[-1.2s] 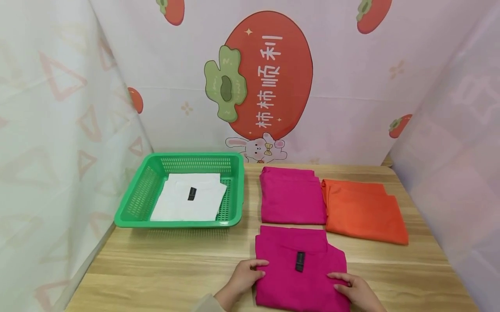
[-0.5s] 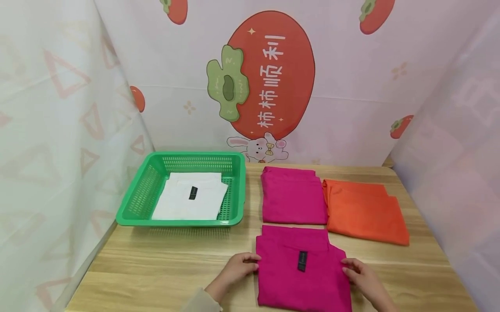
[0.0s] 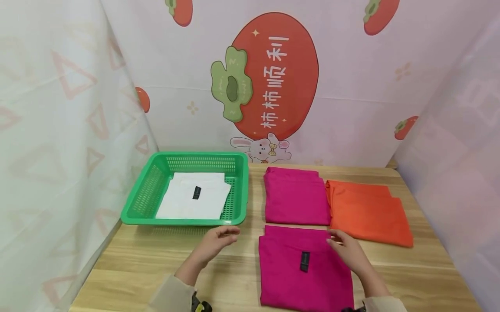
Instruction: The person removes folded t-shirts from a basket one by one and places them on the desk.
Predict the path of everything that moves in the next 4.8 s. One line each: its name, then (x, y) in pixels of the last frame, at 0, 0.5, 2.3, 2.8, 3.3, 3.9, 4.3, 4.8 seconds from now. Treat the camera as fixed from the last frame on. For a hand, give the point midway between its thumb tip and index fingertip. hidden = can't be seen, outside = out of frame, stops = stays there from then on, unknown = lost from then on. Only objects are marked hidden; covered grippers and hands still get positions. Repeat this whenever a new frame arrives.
folded white t-shirt: (194, 196) (194, 196) (194, 196) (195, 195) (195, 196) (196, 195) (196, 188) (212, 190)
left hand: (238, 235) (216, 213) (168, 202) (170, 201) (172, 201) (176, 195) (174, 187) (189, 189)
right hand: (327, 237) (263, 218) (215, 206) (216, 206) (211, 202) (215, 194) (218, 186) (239, 186)

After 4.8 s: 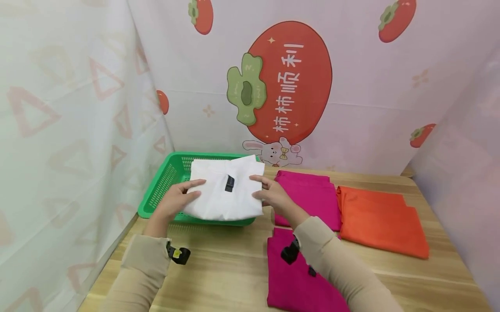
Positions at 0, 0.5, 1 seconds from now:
folded white t-shirt: (225, 188) (263, 205) (313, 230)
left hand: (203, 187) (239, 205) (288, 230)
right hand: (251, 186) (292, 206) (342, 236)

